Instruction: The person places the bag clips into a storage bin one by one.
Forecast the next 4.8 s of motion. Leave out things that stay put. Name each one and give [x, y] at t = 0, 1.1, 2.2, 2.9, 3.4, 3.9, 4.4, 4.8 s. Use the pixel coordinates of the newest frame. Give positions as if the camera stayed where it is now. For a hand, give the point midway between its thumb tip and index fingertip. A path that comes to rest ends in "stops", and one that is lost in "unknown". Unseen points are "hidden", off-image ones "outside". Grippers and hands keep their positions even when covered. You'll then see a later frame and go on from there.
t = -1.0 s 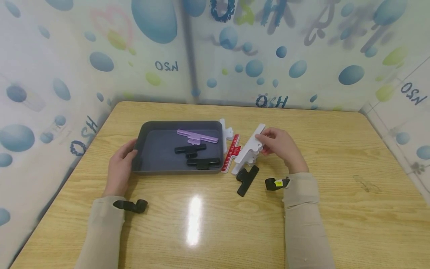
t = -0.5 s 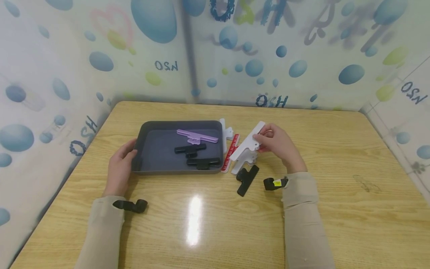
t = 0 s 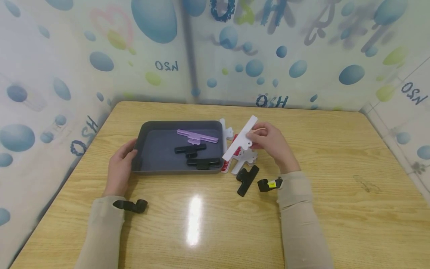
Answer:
white bag clip: [241, 139] [223, 141] [205, 143] [198, 150] [196, 148] [190, 149] [196, 146] [197, 147]
right hand: [246, 132] [225, 136] [207, 138] [197, 152] [195, 150] [191, 152] [192, 149] [193, 149]

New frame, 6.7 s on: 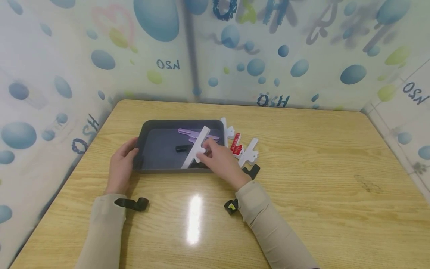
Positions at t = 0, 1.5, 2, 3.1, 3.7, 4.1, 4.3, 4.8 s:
white bag clip: [196, 148] [187, 159] stops
red and white bag clip: [235, 146] [235, 146] [235, 146] [233, 152] stops
right hand: [195, 153] [214, 139] [234, 132] [240, 145] [237, 147] [236, 147] [234, 147] [233, 148]

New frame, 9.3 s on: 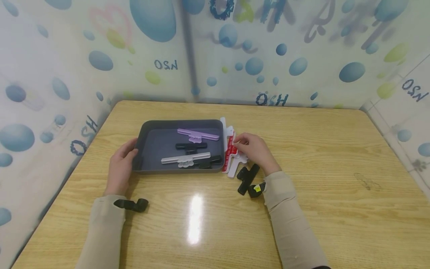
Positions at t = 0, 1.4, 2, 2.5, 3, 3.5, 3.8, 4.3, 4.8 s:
red and white bag clip: [229, 152] [229, 152] [228, 152] [229, 152] [232, 144] [232, 133] [229, 130] [222, 125] [213, 134]
right hand: [231, 143] [230, 143] [230, 143] [230, 144] [234, 136] [236, 127] [233, 124] [226, 127] [217, 134]

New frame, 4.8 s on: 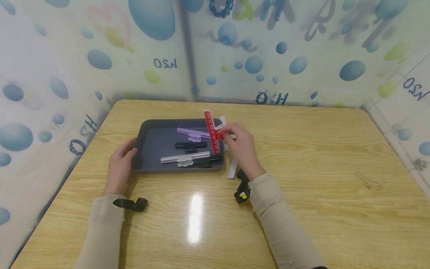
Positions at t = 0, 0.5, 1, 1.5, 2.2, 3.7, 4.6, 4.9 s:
red and white bag clip: [213, 133] [206, 138] [189, 140] stops
white bag clip: [233, 166] [233, 166] [233, 166] [233, 166] [233, 166] [236, 158] [240, 153] [241, 146]
right hand: [217, 133] [211, 138] [209, 142] [213, 139] [234, 129] [241, 157] [241, 145] [242, 138]

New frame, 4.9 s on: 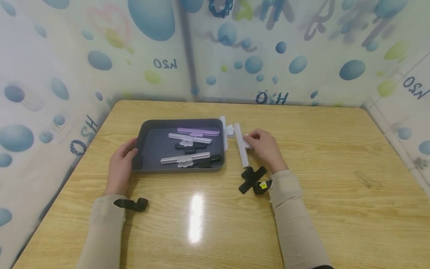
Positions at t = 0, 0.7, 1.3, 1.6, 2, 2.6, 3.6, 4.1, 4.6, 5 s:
white bag clip: [241, 145] [239, 137] [225, 138] [214, 139] [201, 141] [199, 148] stops
right hand: [242, 138] [240, 130] [225, 132] [216, 132] [207, 137] [203, 145] [201, 147] [202, 145] [200, 147] [199, 148]

